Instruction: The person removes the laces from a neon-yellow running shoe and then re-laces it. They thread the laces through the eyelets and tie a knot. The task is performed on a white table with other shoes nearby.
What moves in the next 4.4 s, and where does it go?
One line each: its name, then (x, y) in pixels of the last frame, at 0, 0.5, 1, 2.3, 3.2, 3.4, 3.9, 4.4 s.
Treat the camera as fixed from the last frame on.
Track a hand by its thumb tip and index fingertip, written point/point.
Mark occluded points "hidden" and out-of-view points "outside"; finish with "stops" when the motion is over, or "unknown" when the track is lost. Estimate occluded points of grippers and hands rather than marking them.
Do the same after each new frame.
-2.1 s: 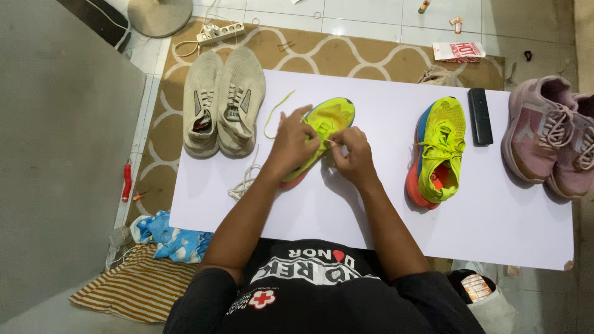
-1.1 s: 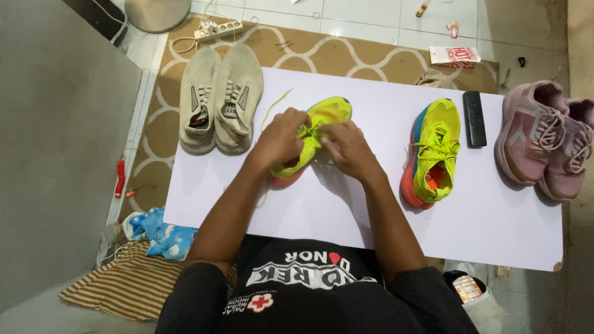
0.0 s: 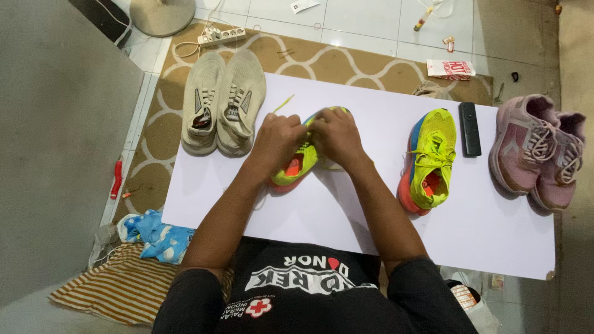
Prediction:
neon-yellow running shoe: (307, 148) (315, 132) (324, 140) (326, 143) stops
neon-yellow shoelace: (306, 139) (316, 126) (328, 135) (331, 143) (332, 142) (334, 149) (335, 143) (340, 153)
left hand: (303, 138)/(302, 137) (305, 140)/(292, 137) (323, 138)/(315, 139) (329, 147)/(326, 145) stops
right hand: (312, 136)/(312, 129) (332, 128)/(339, 131) (333, 146)/(337, 150) (332, 152)/(334, 149) (337, 152)/(341, 152) (346, 155)/(345, 157) (337, 151)/(339, 149) (365, 153)/(368, 140)

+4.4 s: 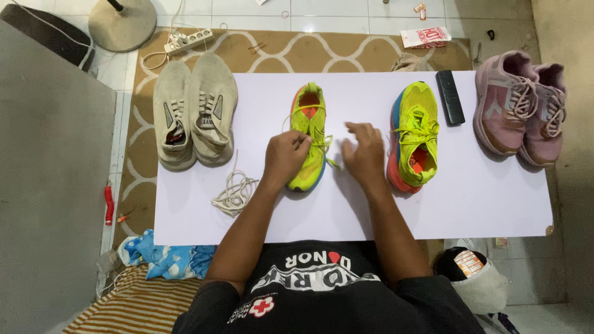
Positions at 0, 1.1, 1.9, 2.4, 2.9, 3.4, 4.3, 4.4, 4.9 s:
neon-yellow shoelace: (321, 145) (316, 136) (330, 143) (314, 137) (319, 140) (317, 139) (306, 141) (302, 140) (314, 140)
left hand: (310, 139)/(306, 139) (311, 139)/(307, 139) (310, 138)/(306, 140) (310, 139)/(307, 142) (310, 138)/(306, 139) (312, 137)/(308, 139) (292, 139)/(291, 139) (289, 141)/(288, 140) (316, 148)/(315, 139)
right hand: (346, 141)/(346, 127) (320, 145)/(322, 138) (357, 141)/(367, 142) (316, 145)/(318, 136) (335, 145)/(331, 137) (332, 151)/(325, 140) (327, 135)/(327, 130) stops

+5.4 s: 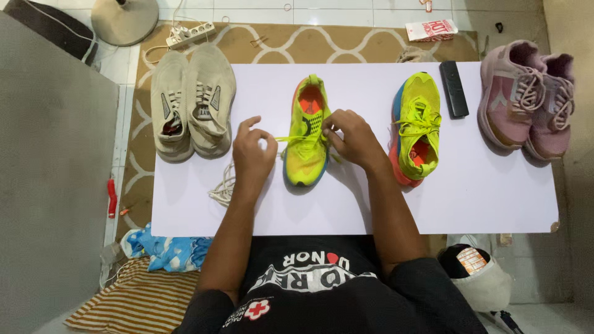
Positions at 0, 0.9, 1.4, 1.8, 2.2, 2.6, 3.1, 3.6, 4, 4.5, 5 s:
neon-yellow running shoe: (307, 131) (307, 132) (310, 136) (310, 141) (308, 139) (311, 141) (312, 142) (310, 138) stops
neon-yellow shoelace: (295, 139) (290, 139) (316, 142) (314, 146) (292, 149) (315, 146) (308, 149) (301, 151) (304, 148) (300, 145) (312, 134)
left hand: (271, 139)/(268, 139) (254, 140)/(251, 140) (320, 147)/(317, 141) (311, 150)/(310, 145) (261, 146)/(261, 143) (315, 151)/(314, 146) (301, 148)/(300, 145) (294, 158)/(293, 152) (298, 149)/(292, 146) (292, 148)/(290, 141) (295, 150)/(291, 148)
right hand: (326, 133)/(327, 129) (324, 134)/(325, 130) (324, 141)/(325, 135) (327, 146)/(327, 141) (326, 142)/(326, 137) (327, 144)/(327, 140) (326, 146)/(328, 142) (317, 147)/(317, 143) (309, 155)/(313, 150) (303, 153)/(306, 142) (341, 107)/(337, 112)

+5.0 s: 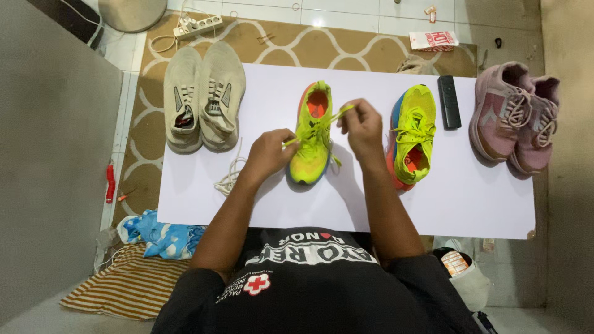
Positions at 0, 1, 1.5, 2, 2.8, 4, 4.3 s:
neon-yellow shoelace: (316, 129) (308, 133) (299, 132) (288, 135) (320, 143) (314, 137) (313, 134)
left hand: (299, 143)/(295, 141) (299, 141)/(296, 136) (282, 134)/(283, 135) (262, 125)/(248, 122) (305, 135)/(309, 122) stops
right hand: (346, 105)/(342, 109) (319, 136)/(324, 93) (302, 143)/(303, 131) (315, 140)/(314, 138) (336, 141)/(336, 134) (321, 139)/(323, 131) (322, 137)/(324, 131)

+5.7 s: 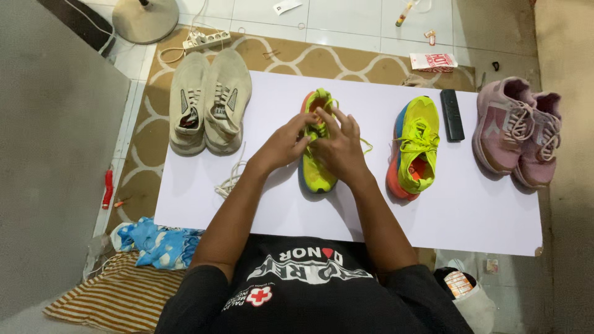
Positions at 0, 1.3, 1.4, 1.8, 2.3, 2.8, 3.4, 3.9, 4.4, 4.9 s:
neon-yellow shoelace: (314, 141) (300, 141) (305, 148) (308, 150) (297, 147) (292, 148) (291, 147) (290, 147) (332, 153) (332, 149)
left hand: (307, 140)/(314, 121) (244, 125)/(237, 104) (271, 135)/(271, 109) (302, 142)/(300, 134) (327, 162)/(323, 165) (328, 151)/(326, 159) (328, 154)/(327, 157) (327, 153)/(324, 154) (325, 146)/(322, 147) (327, 148)/(324, 147)
right hand: (315, 152)/(315, 147) (331, 156)/(336, 149) (333, 155)/(337, 150) (333, 151)/(335, 141) (329, 165)/(335, 154) (333, 160)/(334, 153) (331, 156)/(339, 161) (334, 160)/(338, 153) (346, 157)/(351, 159) (338, 154)/(343, 154)

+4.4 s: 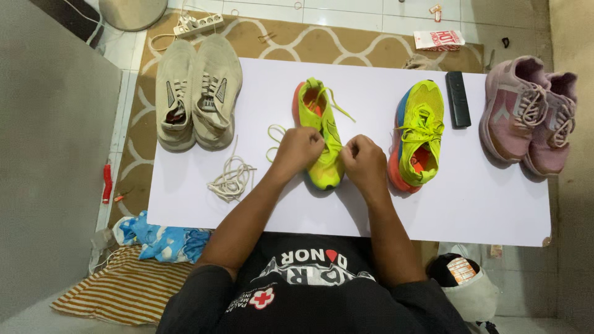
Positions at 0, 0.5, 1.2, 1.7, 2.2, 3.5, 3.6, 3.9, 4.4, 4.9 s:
neon-yellow shoelace: (330, 144) (331, 140) (333, 140) (332, 141) (348, 139) (346, 122) (348, 123) (341, 140) (346, 132) (346, 118)
left hand: (322, 137)/(320, 138) (325, 138)/(322, 138) (323, 139)/(321, 140) (324, 140)/(321, 140) (320, 142)/(317, 140) (318, 146)/(314, 145) (317, 146)/(313, 145) (314, 144)/(312, 145) (313, 146)/(311, 146) (305, 161)/(311, 153)
right hand: (346, 147)/(350, 149) (337, 145)/(342, 144) (346, 140)/(349, 139) (335, 148)/(338, 138) (371, 132)/(376, 133) (331, 150)/(334, 146) (338, 146)/(341, 142) (347, 143)/(349, 137) (329, 153)/(327, 148) (337, 148)/(322, 132)

